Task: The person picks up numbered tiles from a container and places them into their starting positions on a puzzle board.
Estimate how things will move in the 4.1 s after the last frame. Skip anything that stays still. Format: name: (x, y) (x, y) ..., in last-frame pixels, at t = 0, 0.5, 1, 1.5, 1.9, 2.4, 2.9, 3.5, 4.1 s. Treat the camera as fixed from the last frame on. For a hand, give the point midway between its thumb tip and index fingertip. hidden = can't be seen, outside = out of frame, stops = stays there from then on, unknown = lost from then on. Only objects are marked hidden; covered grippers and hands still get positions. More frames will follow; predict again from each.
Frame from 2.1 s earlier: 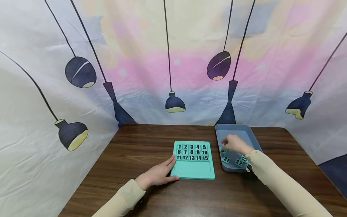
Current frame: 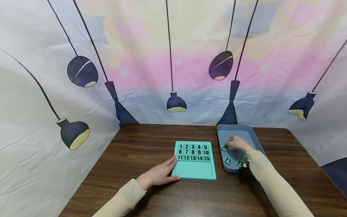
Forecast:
teal number 16 tile: (224, 148) (219, 149) (216, 149) (218, 145) (212, 141) (193, 158) (187, 166) (180, 163) (180, 163)
right hand: (224, 147) (217, 148) (213, 151) (213, 148) (206, 143) (188, 160) (181, 168) (174, 165) (175, 165)

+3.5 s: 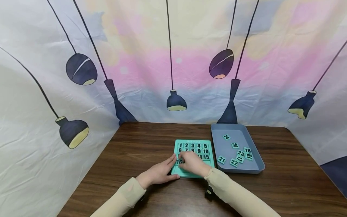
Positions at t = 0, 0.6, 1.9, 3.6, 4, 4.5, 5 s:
teal number 17 tile: (240, 159) (240, 159) (240, 159) (230, 150) (226, 145) (209, 153) (197, 165)
right hand: (174, 164) (175, 164) (235, 155) (227, 152) (222, 147) (204, 155) (192, 166)

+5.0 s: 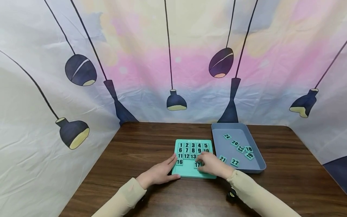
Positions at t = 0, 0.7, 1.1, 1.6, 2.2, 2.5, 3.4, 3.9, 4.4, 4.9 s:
teal number 17 tile: (197, 165) (186, 162) stops
teal number 18 tile: (249, 149) (249, 149) (249, 149) (249, 149) (249, 149) (245, 148) (233, 146) (231, 145) (226, 144) (222, 144)
right hand: (192, 166) (181, 164) (181, 164) (204, 145) (239, 142) (238, 145) (230, 146) (230, 147) (224, 145) (219, 144)

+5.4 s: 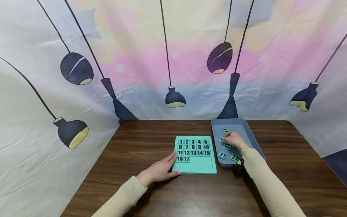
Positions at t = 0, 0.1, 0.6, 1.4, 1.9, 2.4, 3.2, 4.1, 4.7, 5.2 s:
teal number 18 tile: (222, 139) (222, 139) (223, 139) (211, 143) (199, 157) (195, 159) stops
right hand: (219, 140) (219, 140) (221, 140) (208, 143) (195, 158) (191, 160) (192, 157) (229, 134) (242, 148) (241, 149)

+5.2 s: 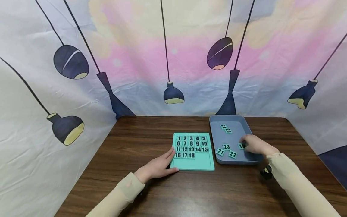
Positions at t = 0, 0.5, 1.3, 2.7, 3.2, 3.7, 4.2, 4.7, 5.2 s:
teal number 19 tile: (242, 146) (246, 142) (222, 137) (199, 156) stops
teal number 20 tile: (228, 130) (228, 130) (228, 130) (228, 130) (228, 130) (228, 130) (228, 130) (228, 130) (235, 133)
right hand: (239, 147) (242, 144) (219, 138) (194, 157) (196, 151) (211, 123) (230, 120) (233, 123) (230, 127)

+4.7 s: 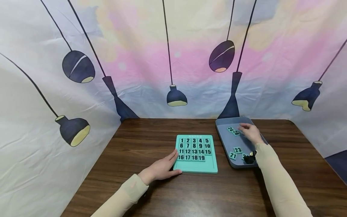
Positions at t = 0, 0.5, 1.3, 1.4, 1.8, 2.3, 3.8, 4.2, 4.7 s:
teal number 20 tile: (236, 133) (236, 134) (236, 134) (236, 133) (237, 129) (218, 139) (208, 158) stops
right hand: (236, 125) (233, 129) (232, 133) (233, 132) (230, 129) (214, 137) (203, 159) (203, 157) (222, 141)

